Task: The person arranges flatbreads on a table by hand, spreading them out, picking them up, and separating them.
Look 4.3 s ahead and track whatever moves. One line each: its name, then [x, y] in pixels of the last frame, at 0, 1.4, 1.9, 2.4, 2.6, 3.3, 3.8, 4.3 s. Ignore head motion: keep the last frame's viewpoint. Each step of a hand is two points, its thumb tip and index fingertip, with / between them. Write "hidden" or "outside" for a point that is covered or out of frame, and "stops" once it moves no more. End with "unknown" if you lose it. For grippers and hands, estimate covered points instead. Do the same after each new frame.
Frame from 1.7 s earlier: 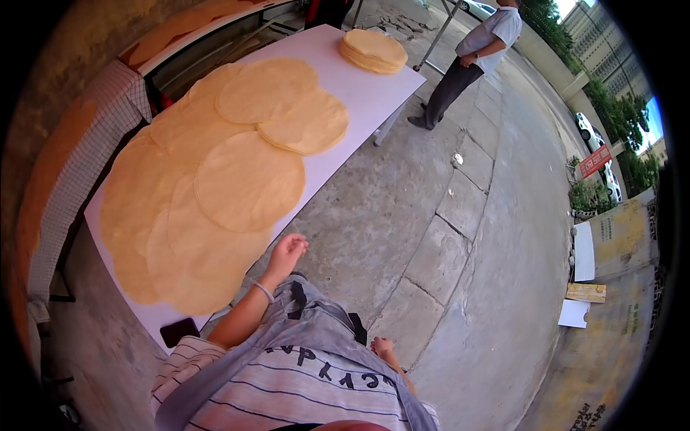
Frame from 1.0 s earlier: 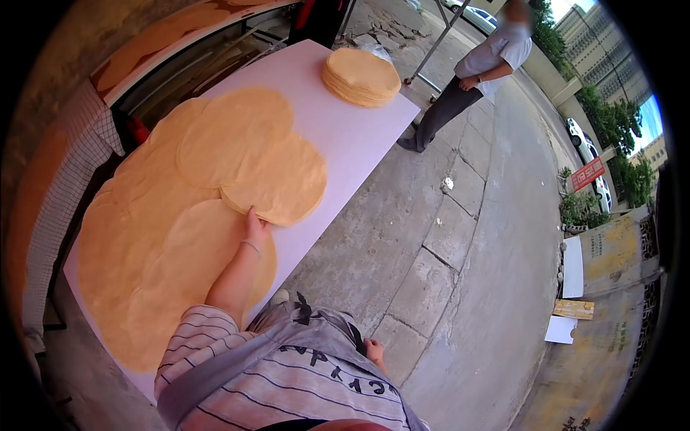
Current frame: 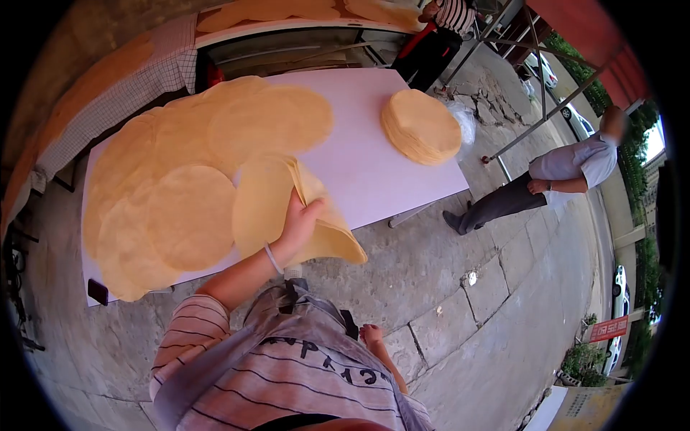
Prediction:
small stack of round flatbreads: [286, 210] [341, 169] stops
thin round flatbread: [270, 126] [278, 114] [287, 111] [306, 71] [280, 132] [295, 109] stops
left hand: [319, 198]/[316, 181] [233, 160]/[235, 164] [243, 142]/[248, 140] [256, 104]/[253, 97] [239, 179]/[230, 168] [307, 221]/[311, 203] stops
right hand: [361, 328]/[361, 328] [387, 260]/[386, 263] [393, 278]/[391, 283] [378, 255]/[377, 256] [384, 230]/[384, 231] [322, 228]/[321, 207] [323, 229]/[322, 209] [324, 233]/[328, 208]

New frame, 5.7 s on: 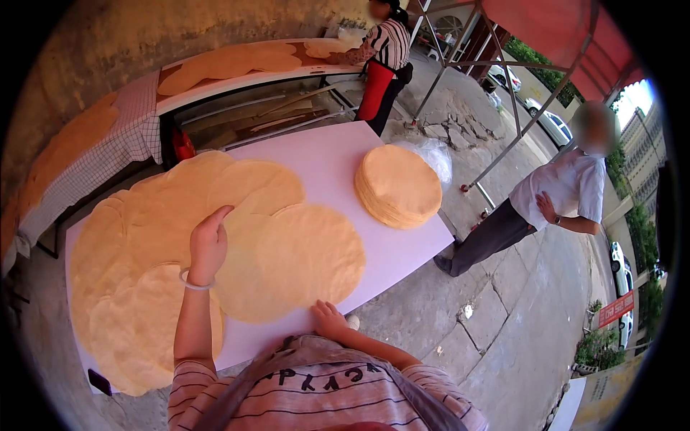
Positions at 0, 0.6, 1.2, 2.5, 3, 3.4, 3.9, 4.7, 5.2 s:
thin round flatbread: [257, 242] [279, 265] stops
left hand: [220, 229]/[230, 211] [307, 323]/[309, 312] [387, 342]/[383, 344] [449, 344]/[445, 348] [446, 347]/[442, 352] [444, 354]/[440, 357] [428, 357]/[423, 360] [362, 373]/[364, 372] [298, 334]/[301, 331]

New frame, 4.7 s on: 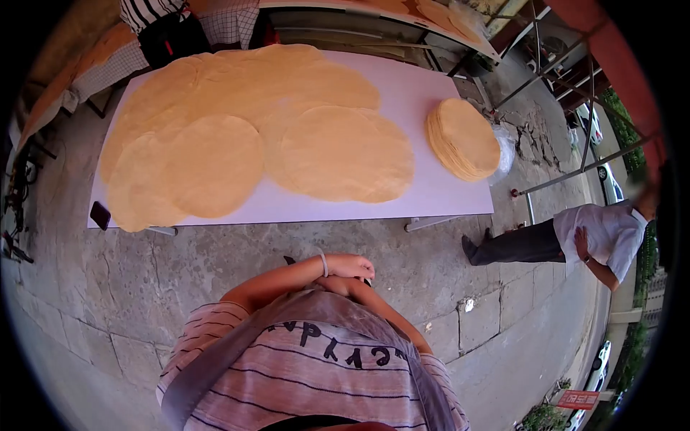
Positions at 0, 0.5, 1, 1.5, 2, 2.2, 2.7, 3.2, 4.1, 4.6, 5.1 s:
thin round flatbread: hidden hidden hidden [259, 169] [298, 172] [329, 166] [337, 150] stops
thin round flatbread: [213, 165] [213, 165] [207, 162] [250, 168] [268, 161] [226, 160] [294, 126] [321, 140] [242, 119] [262, 156] [262, 156]
thin round flatbread: hidden hidden hidden hidden hidden hidden [328, 130] [337, 141] [412, 152] [388, 175] [390, 81]
left hand: [372, 275]/[372, 278] [329, 211]/[333, 209] [235, 177]/[230, 180] [286, 173]/[278, 179] [272, 158]/[274, 153] [184, 140]/[188, 136] [340, 134]/[330, 120] [339, 156]/[332, 135] [222, 85]/[226, 69] [298, 208]/[300, 195] [301, 220]/[303, 213]

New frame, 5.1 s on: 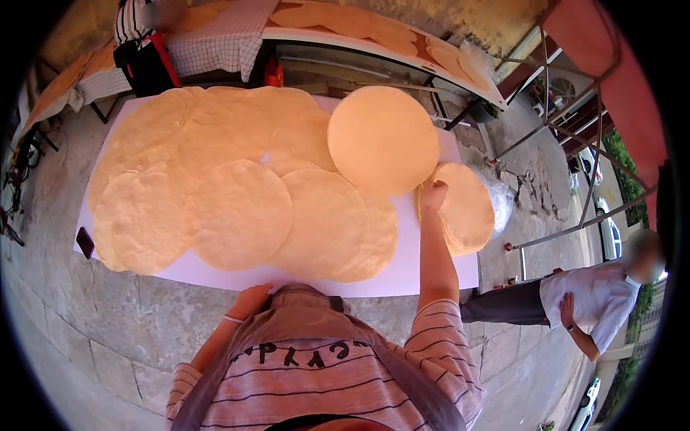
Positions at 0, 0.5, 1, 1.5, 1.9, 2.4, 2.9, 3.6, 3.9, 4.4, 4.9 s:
thin round flatbread: [151, 223] [151, 223] [151, 223] [139, 231] [140, 229] [132, 220] [91, 238] [187, 213] [187, 219] [182, 224] [184, 236]
thin round flatbread: hidden hidden hidden hidden hidden hidden [120, 242] [215, 216] [234, 209] [238, 215] [392, 197]
left hand: [267, 296]/[270, 287] [256, 272]/[255, 253] [181, 257]/[167, 254] [147, 253]/[140, 250] [148, 261]/[145, 258] [160, 240]/[162, 239] [80, 239]/[75, 230] [150, 238]/[146, 223] [198, 250]/[198, 224] [188, 244]/[182, 228] [143, 250]/[141, 237]
right hand: [430, 180]/[435, 183] [314, 266]/[322, 243] [309, 273]/[316, 251] [309, 269]/[318, 251] [305, 270]/[318, 255] [302, 266]/[317, 255] [298, 267]/[318, 254] [279, 244]/[278, 244] [205, 221]/[211, 217] [207, 230]/[208, 230] [355, 175]/[355, 165]

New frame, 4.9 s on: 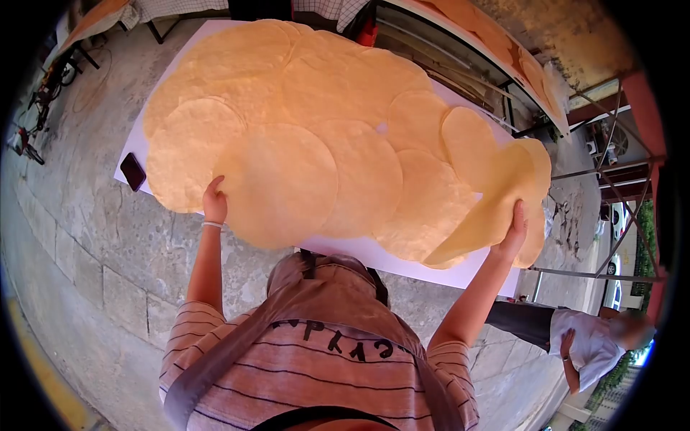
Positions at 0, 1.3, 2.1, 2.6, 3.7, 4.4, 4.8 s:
small stack of round flatbreads: [444, 213] [444, 213] [444, 213] [456, 232] [499, 260] stops
thin round flatbread: [418, 200] [418, 200] [418, 200] [418, 200] [433, 236] [505, 255] [505, 255]
thin round flatbread: [276, 185] [310, 191] [336, 203] stops
thin round flatbread: [494, 207] [388, 135] stops
thin round flatbread: hidden hidden hidden hidden hidden [500, 261] [509, 292]
left hand: [220, 193]/[220, 177] [258, 212]/[246, 198] [356, 241]/[355, 222] [407, 250]/[410, 239] [415, 280]/[422, 275] [477, 273]/[486, 264] [510, 279]/[520, 268]
right hand: [517, 203]/[513, 190] [366, 236]/[366, 227] [452, 260]/[452, 255] [457, 256]/[455, 261] [480, 242]/[465, 244] [513, 254]/[509, 256] [518, 273]/[517, 266]

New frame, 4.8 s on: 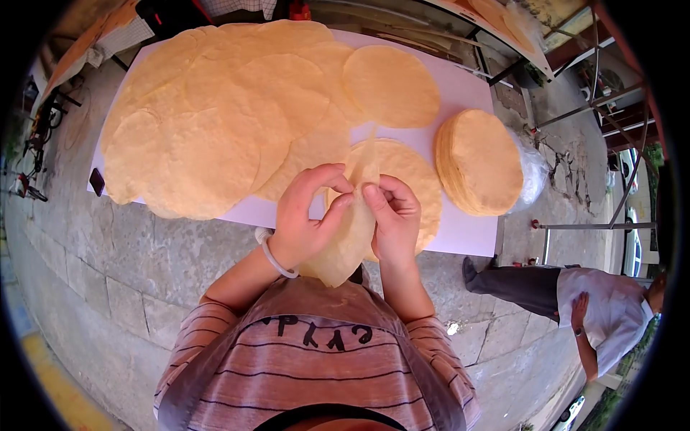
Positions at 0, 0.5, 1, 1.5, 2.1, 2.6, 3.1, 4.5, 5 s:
thin round flatbread: [350, 221] [325, 225] [324, 231] [329, 227] [330, 234] [326, 237] [330, 240] [339, 239] [335, 238]
left hand: [346, 198]/[342, 171] [316, 203]/[309, 175] [314, 210]/[317, 179] [317, 210]/[317, 184] [317, 210]/[338, 195] [319, 218]/[321, 190] [322, 218]/[317, 197] [334, 221]/[322, 210] [329, 221]/[321, 215]
right hand: [369, 188]/[369, 178] [341, 198]/[350, 190] [334, 209]/[343, 202] [343, 209]/[352, 204] [342, 211]/[351, 206] [340, 217]/[349, 212] [343, 219]/[354, 213] [351, 220]/[362, 215] [346, 220]/[357, 214]

